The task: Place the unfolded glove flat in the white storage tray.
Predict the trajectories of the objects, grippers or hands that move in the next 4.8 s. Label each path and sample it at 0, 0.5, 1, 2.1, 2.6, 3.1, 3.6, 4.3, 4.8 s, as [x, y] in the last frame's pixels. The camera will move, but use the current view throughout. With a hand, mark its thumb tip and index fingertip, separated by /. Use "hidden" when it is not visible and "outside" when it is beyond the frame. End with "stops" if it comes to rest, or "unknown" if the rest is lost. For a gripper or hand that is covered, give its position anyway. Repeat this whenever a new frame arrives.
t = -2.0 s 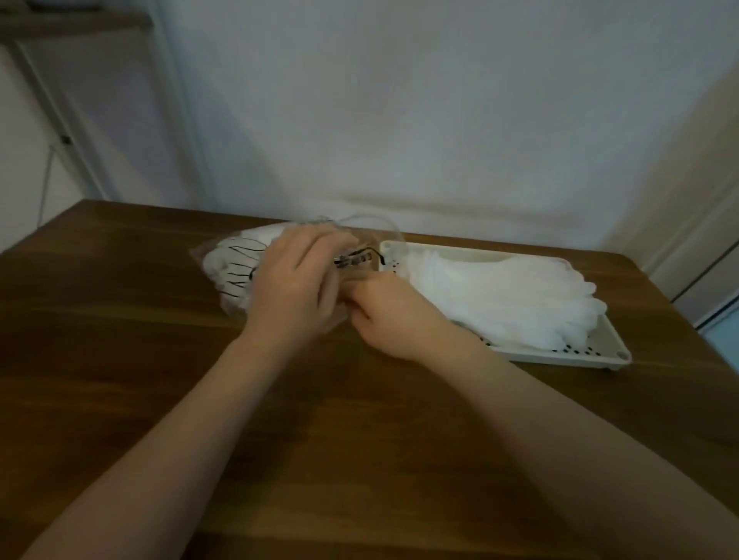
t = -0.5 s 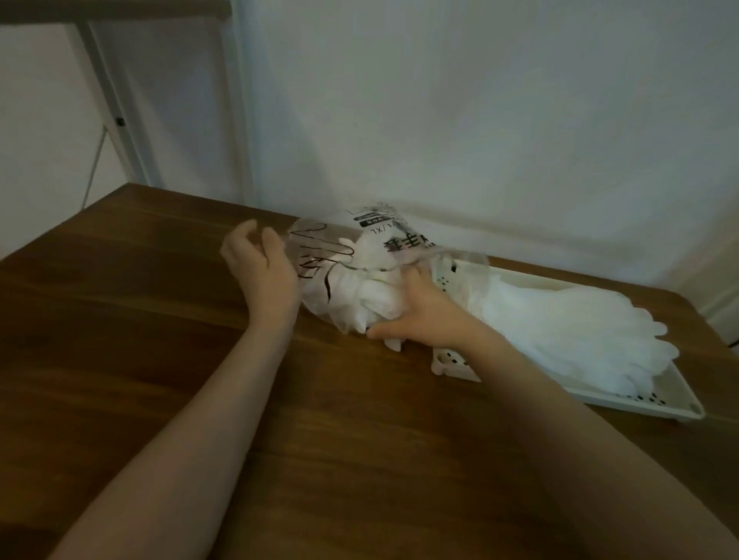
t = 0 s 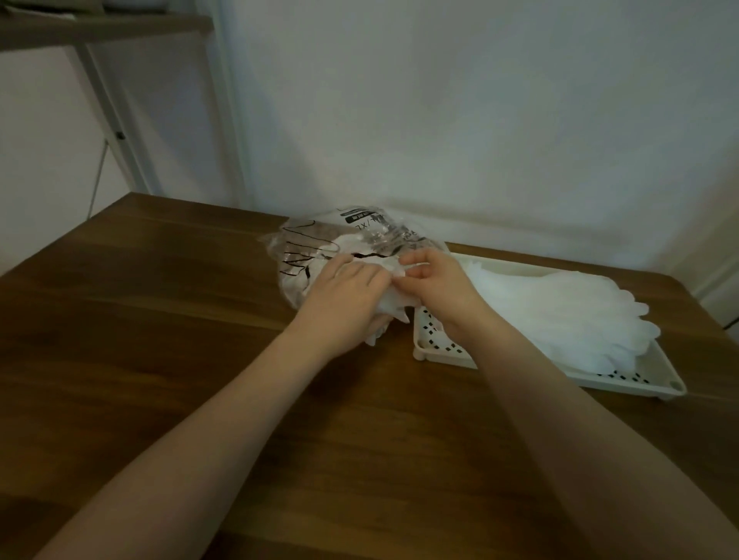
clear plastic bag of gloves: [341, 252] [341, 256] [332, 246] [323, 265] stops
white disposable glove: [395, 289] [409, 300] [422, 263] [496, 304] [549, 336] [620, 339] [639, 322] [570, 312] [548, 310]
left hand: [395, 309]/[394, 277] [370, 279]/[374, 278] [347, 273]/[345, 269] [407, 321]/[421, 271] [573, 246]/[547, 261] [522, 233]/[528, 233] [590, 271]/[542, 272] [472, 268]/[521, 270] [503, 288]/[493, 255]
right hand: [388, 278]/[395, 261] [433, 297]/[434, 311] [450, 237]/[446, 237] [511, 207]/[492, 219] [558, 242]/[560, 188] [581, 284]/[602, 286] [597, 268]/[575, 251] [602, 299]/[600, 292] [579, 313]/[545, 278]

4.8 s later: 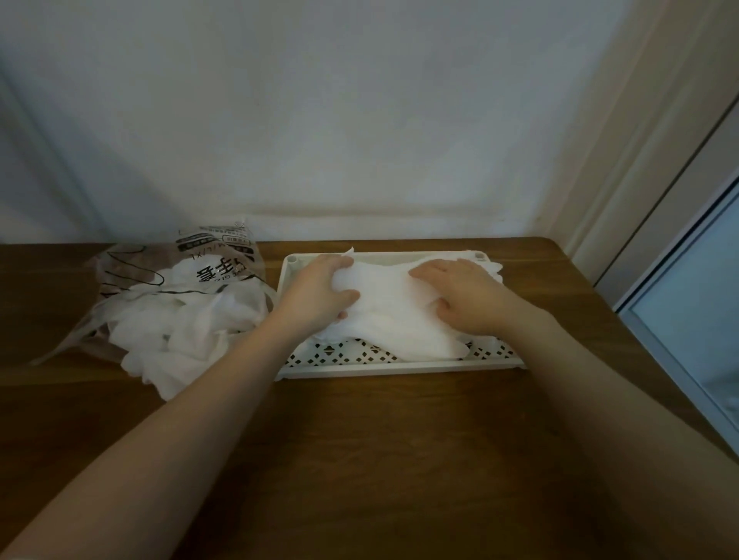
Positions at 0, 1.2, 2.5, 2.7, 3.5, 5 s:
white disposable glove: hidden hidden [295, 319] [300, 315] [390, 294] [386, 307]
left hand: [358, 286]/[350, 252] [242, 249]/[271, 244] [266, 311]/[280, 266] [325, 301]/[309, 256] [337, 238]/[353, 245] [320, 291]/[317, 280]
right hand: [440, 296]/[406, 266] [254, 299]/[252, 300] [288, 258]/[285, 279] [319, 247]/[312, 264] [439, 261]/[434, 273] [404, 348]/[422, 270]

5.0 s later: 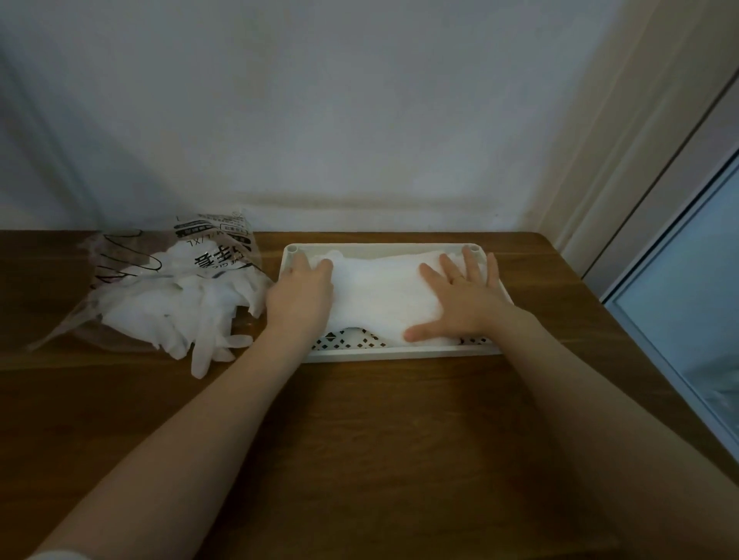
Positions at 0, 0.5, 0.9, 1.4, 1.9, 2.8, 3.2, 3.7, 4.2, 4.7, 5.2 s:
clear plastic bag of gloves: [173, 285] [173, 285] [165, 272] [175, 269] [167, 282] stops
white disposable glove: [387, 294] [404, 295] [404, 295] [404, 295] [404, 295] hidden hidden hidden hidden hidden hidden
white disposable glove: hidden hidden [188, 321] [151, 288] [205, 334] [326, 321] [377, 297] [415, 227] [424, 195] [398, 274] [384, 293]
left hand: [321, 279]/[318, 269] [275, 261]/[304, 267] [179, 302]/[214, 308] [199, 294]/[208, 283] [239, 277]/[278, 272] [296, 257]/[317, 260] [340, 264]/[351, 257] [336, 195]/[344, 215] [362, 193]/[368, 199] [339, 271]/[341, 284] [344, 302]/[321, 304]
right hand: [404, 334]/[421, 260] [305, 301]/[301, 294] [196, 336]/[234, 320] [256, 247]/[237, 266] [278, 239]/[277, 234] [372, 263]/[368, 279] [406, 234]/[402, 264] [457, 202]/[451, 219] [477, 184]/[458, 177] [435, 286]/[414, 275] [398, 324]/[437, 284]

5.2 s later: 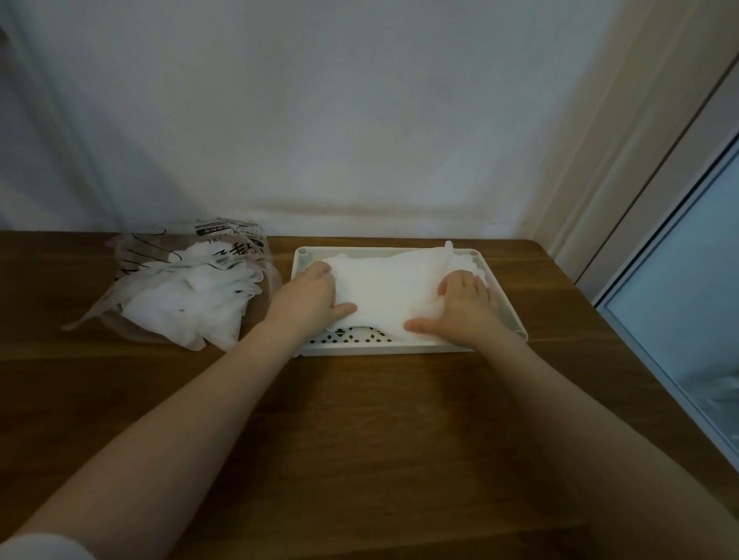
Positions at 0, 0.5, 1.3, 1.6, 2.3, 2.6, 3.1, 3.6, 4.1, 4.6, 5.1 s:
clear plastic bag of gloves: [191, 283] [191, 283] [187, 271] [187, 268] [187, 279] stops
white disposable glove: [393, 289] [355, 294] [355, 294] [355, 294] [355, 294] hidden hidden hidden hidden hidden hidden
white disposable glove: hidden hidden [233, 303] [236, 278] [298, 261] [345, 285] [336, 295] [388, 307] [384, 285] [430, 289] [436, 291]
left hand: [353, 301]/[331, 302] [305, 255]/[322, 237] [232, 308]/[231, 287] [226, 291]/[220, 284] [237, 241]/[266, 257] [271, 268]/[284, 281] [353, 260]/[354, 237] [322, 207]/[367, 273] [384, 236]/[393, 241] [388, 251]/[409, 237] [384, 261]/[402, 246]
right hand: [403, 322]/[438, 286] [371, 241]/[369, 243] [244, 292]/[247, 303] [263, 248]/[249, 259] [322, 236]/[317, 218] [376, 221]/[366, 200] [362, 238]/[345, 228] [374, 234]/[383, 236] [407, 236]/[404, 228] [480, 260]/[485, 267] [469, 270]/[457, 276]

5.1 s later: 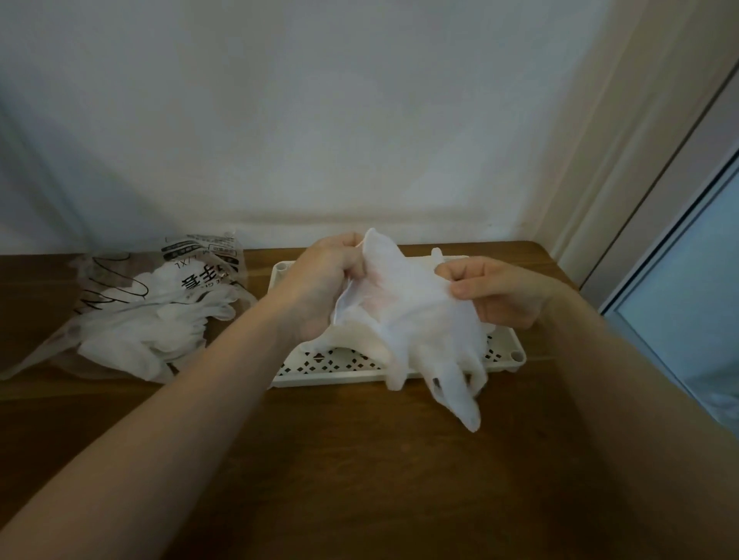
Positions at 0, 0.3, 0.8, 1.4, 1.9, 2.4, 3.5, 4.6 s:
white disposable glove: [416, 318] [425, 302] [373, 312] [374, 312] [403, 306] [403, 306] [403, 306] hidden
white disposable glove: hidden hidden hidden hidden hidden [214, 338] [273, 339] [360, 317]
left hand: [358, 284]/[376, 267] [342, 275]/[341, 253] [346, 279]/[342, 260] [347, 310]/[303, 265] [180, 301]/[213, 299] [198, 345]/[218, 327] [237, 273]/[265, 297] [313, 338]/[329, 327]
right hand: [449, 296]/[439, 299] [427, 258]/[429, 258] [368, 288]/[356, 262] [387, 336]/[408, 269] [203, 341]/[210, 337] [212, 333]/[216, 338] [300, 241]/[293, 267] [391, 258]/[368, 271]

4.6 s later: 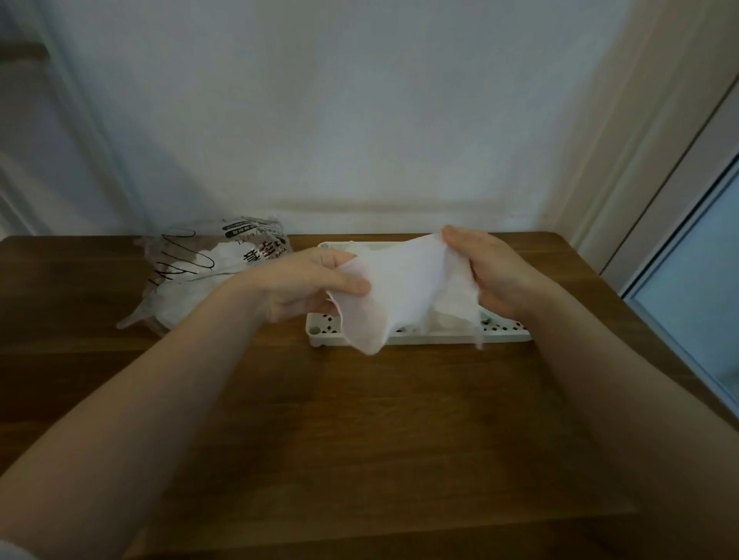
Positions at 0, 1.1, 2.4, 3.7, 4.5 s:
clear plastic bag of gloves: [210, 266] [210, 266] [235, 264] [217, 271] [204, 283]
white disposable glove: [406, 284] [413, 287] [428, 283] stops
white disposable glove: hidden hidden hidden [256, 279] [296, 237]
left hand: [374, 293]/[384, 287] [372, 239]/[360, 236] [234, 301]/[244, 296] [243, 282]/[239, 288] [319, 252]/[296, 210]
right hand: [437, 230]/[416, 242] [425, 238]/[423, 218] [262, 312]/[260, 312] [273, 229]/[268, 239] [329, 219]/[311, 192]

